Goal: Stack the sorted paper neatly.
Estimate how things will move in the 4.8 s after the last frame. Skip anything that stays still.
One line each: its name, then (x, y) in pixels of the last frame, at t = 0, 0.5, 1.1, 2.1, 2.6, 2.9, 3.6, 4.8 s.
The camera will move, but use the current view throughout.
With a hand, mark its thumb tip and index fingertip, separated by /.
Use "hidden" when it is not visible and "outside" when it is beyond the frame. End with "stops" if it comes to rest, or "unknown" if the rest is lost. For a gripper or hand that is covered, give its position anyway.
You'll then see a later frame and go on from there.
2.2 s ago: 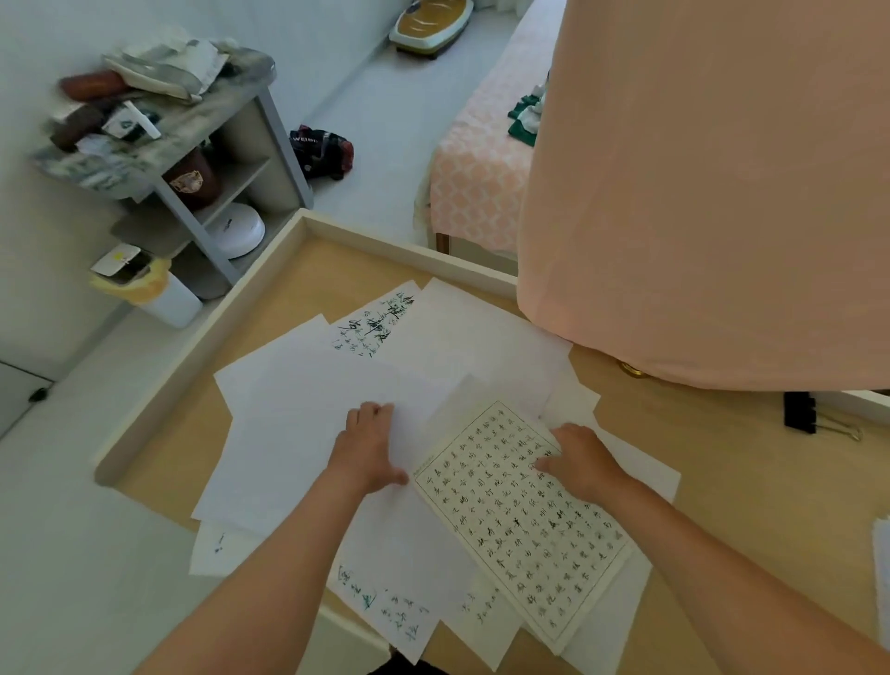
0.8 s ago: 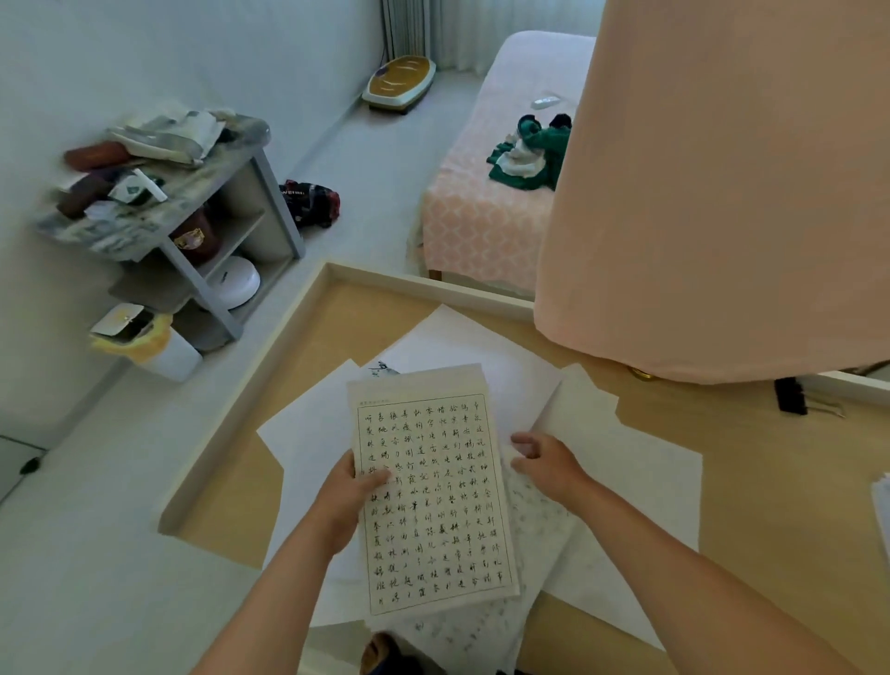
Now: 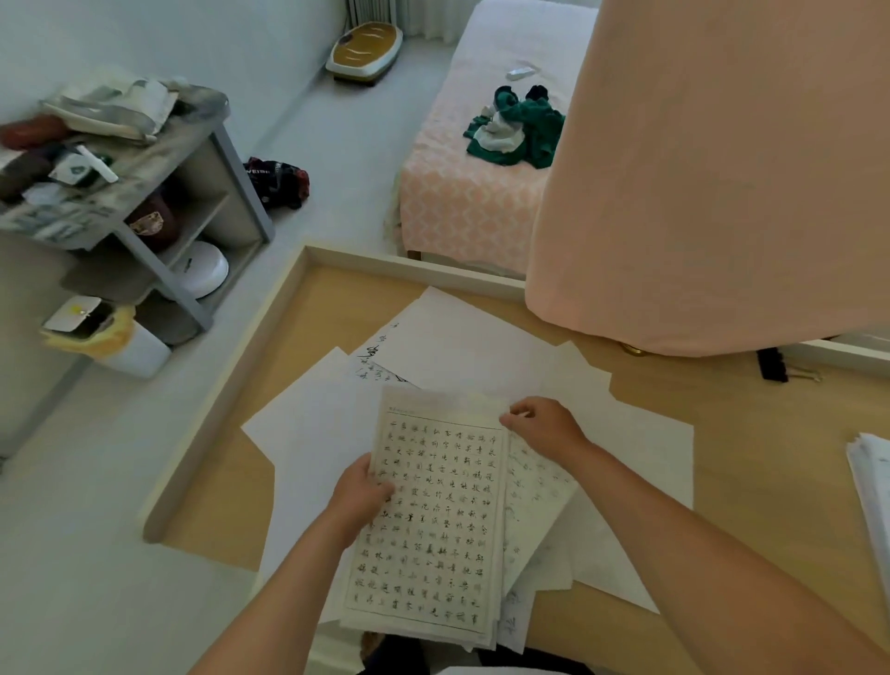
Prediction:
sheaf of papers with black-character grid sheet on top: (434, 522) (456, 530) (466, 540) (411, 528) (428, 514) (453, 510) (508, 462) (467, 428)
left hand: (390, 485)/(393, 464) (412, 491)/(412, 467) (416, 507)/(417, 491) (354, 470)/(361, 457) (367, 468)/(372, 455) (403, 446)/(410, 433) (445, 432)/(425, 411) (403, 409)/(398, 401)
right hand: (502, 418)/(506, 423) (517, 416)/(510, 403) (523, 426)/(519, 448) (563, 453)/(558, 457) (535, 493)/(536, 489) (581, 449)/(569, 458) (546, 412)/(541, 406) (542, 386)/(532, 385)

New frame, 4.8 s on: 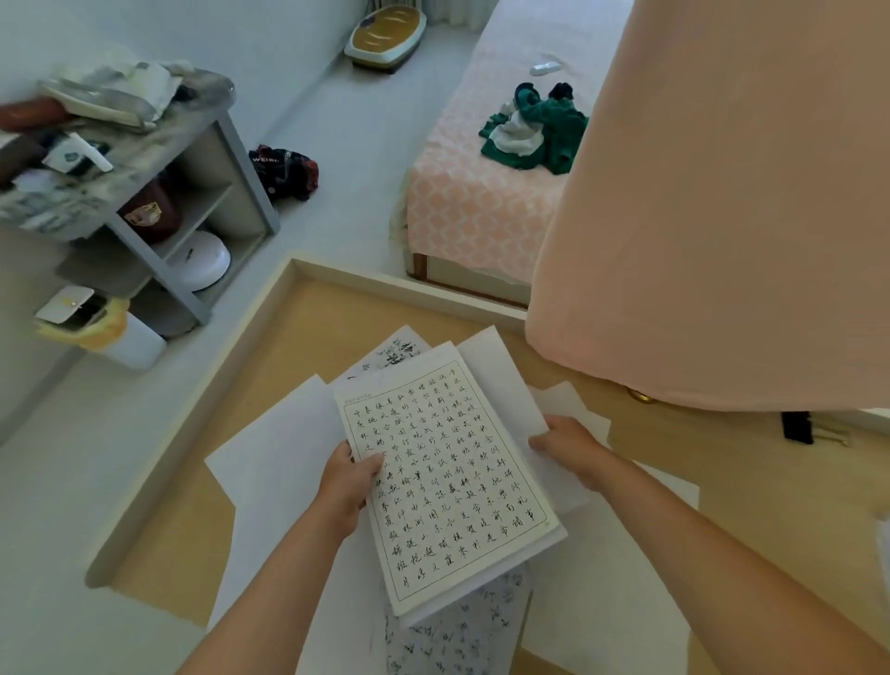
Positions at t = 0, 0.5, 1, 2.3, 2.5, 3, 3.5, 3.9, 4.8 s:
sheaf of papers with black-character grid sheet on top: (448, 480) (569, 511) (579, 520) (634, 600) (643, 619) (624, 545) (381, 531) (330, 542) (459, 527)
left hand: (378, 456)/(375, 444) (492, 501)/(466, 468) (535, 502)/(483, 472) (600, 580)/(576, 517) (601, 583)/(583, 527) (561, 534)/(547, 506) (315, 548)/(310, 523) (295, 596)/(253, 558) (395, 564)/(391, 519)
right hand: (534, 439)/(524, 435) (619, 501)/(617, 483) (610, 503)/(612, 493) (692, 606)/(722, 598) (711, 635)/(711, 610) (692, 534)/(704, 508) (429, 524)/(432, 507) (384, 531)/(407, 493) (518, 535)/(509, 511)

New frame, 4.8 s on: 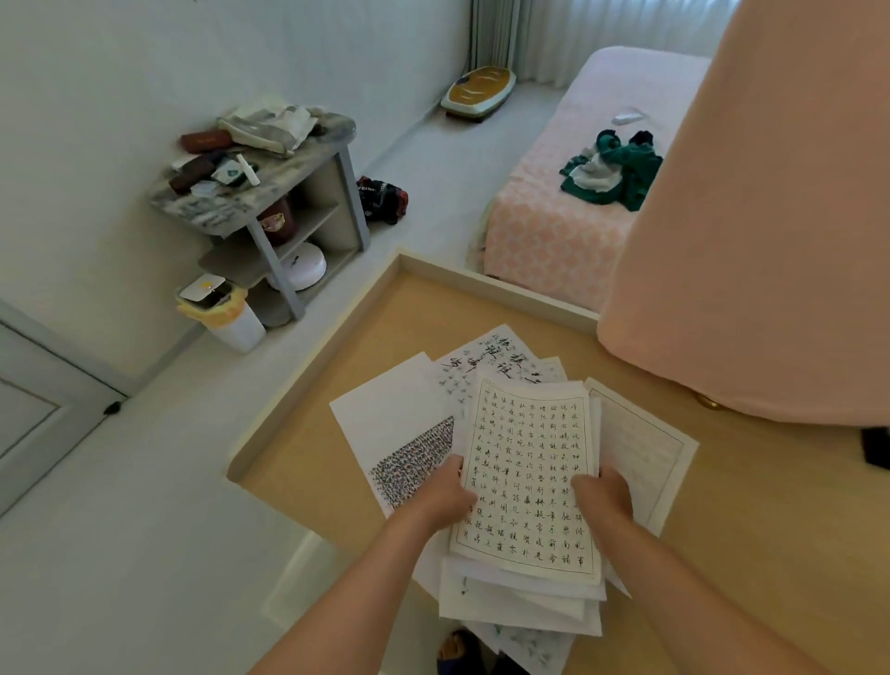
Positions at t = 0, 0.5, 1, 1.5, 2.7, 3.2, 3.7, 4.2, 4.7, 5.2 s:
sheaf of papers with black-character grid sheet on top: (528, 477) (541, 475) (560, 461) (669, 415) outside outside outside (875, 580) outside outside
left hand: (472, 496)/(469, 463) (484, 499)/(451, 457) (497, 460)/(460, 432) (600, 430)/(601, 402) (781, 483)/(756, 437) outside (773, 500)/(741, 476) (740, 472)/(736, 471) (835, 518)/(853, 515) outside
right hand: (582, 492)/(574, 475) (581, 510)/(602, 500) (607, 505)/(605, 485) (707, 480)/(726, 452) outside outside outside outside outside outside

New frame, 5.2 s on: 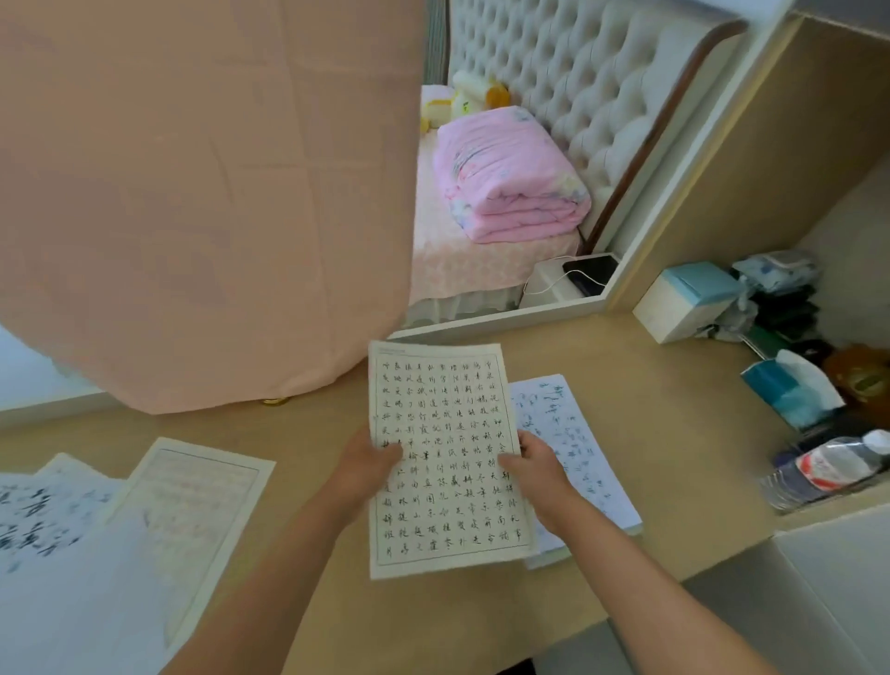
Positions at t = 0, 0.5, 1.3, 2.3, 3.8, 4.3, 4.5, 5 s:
sheaf of papers with black-character grid sheet on top: (446, 457) (557, 462) (558, 453) stops
sheaf of papers with red-writing bordered sheet on top: (188, 522) (188, 522) (188, 522) (188, 522) (95, 585) outside outside outside
left hand: (401, 446)/(402, 423) (537, 479)/(499, 456) (410, 464)/(379, 445) outside outside outside outside outside
right hand: (502, 458)/(491, 438) (601, 452)/(601, 420) (458, 463)/(441, 436) (113, 623)/(170, 552) (65, 543)/(122, 511) (17, 659)/(41, 573) outside outside/(4, 631)

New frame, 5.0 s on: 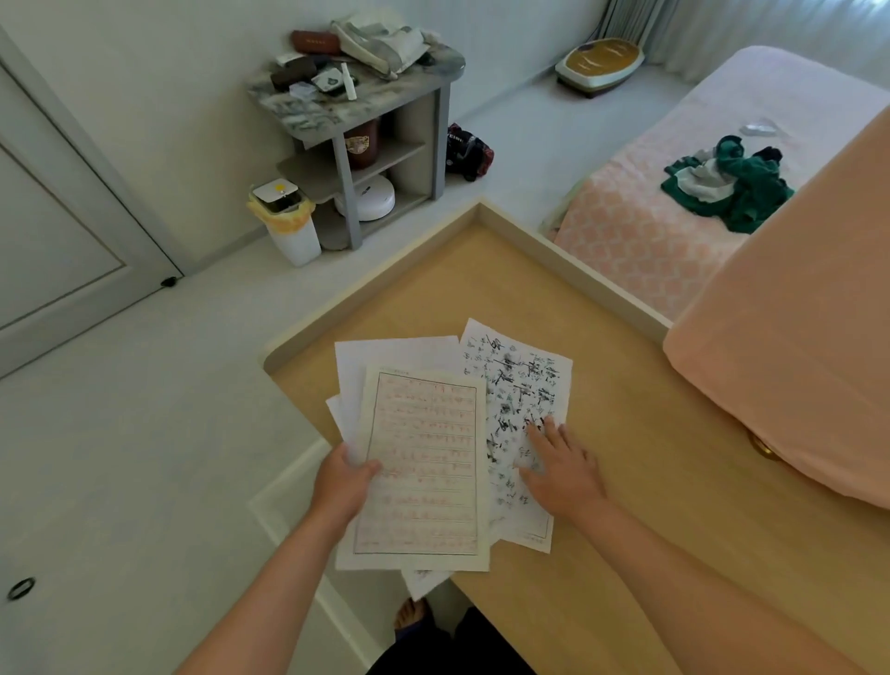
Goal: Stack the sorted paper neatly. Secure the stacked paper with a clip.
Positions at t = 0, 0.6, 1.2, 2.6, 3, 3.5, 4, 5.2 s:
sheaf of papers with red-writing bordered sheet on top: (420, 469) (454, 494) (437, 477) outside outside outside outside outside
left hand: (377, 461)/(371, 447) (411, 494)/(370, 471) (395, 470)/(396, 446) (814, 627)/(837, 608) outside outside outside outside
right hand: (524, 464)/(529, 423) (503, 476)/(525, 436) (490, 477)/(528, 434) outside outside outside outside outside

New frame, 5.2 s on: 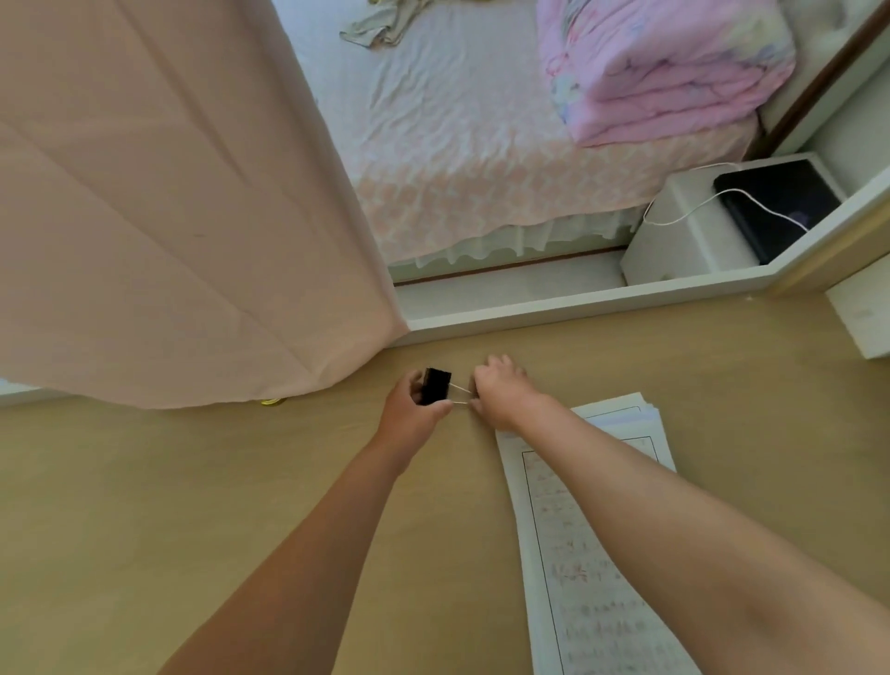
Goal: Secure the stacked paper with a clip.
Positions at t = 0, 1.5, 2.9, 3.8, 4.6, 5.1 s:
sheaf of papers with red-writing bordered sheet on top: (591, 557) (591, 557) (591, 557) (591, 557) (597, 567) (540, 579)
black binder clip: (437, 385) (235, 647) (339, 547) hidden (362, 569) (362, 569)
left hand: (451, 403)/(419, 370) outside/(246, 656) (358, 586)/(341, 506) (352, 551)/(338, 508) (562, 571)/(508, 537) (501, 588)/(445, 557)
right hand: (472, 394)/(479, 382) (278, 661)/(268, 663) (341, 520)/(331, 549) (493, 565)/(486, 542) (676, 557)/(658, 534) (598, 559)/(618, 521)

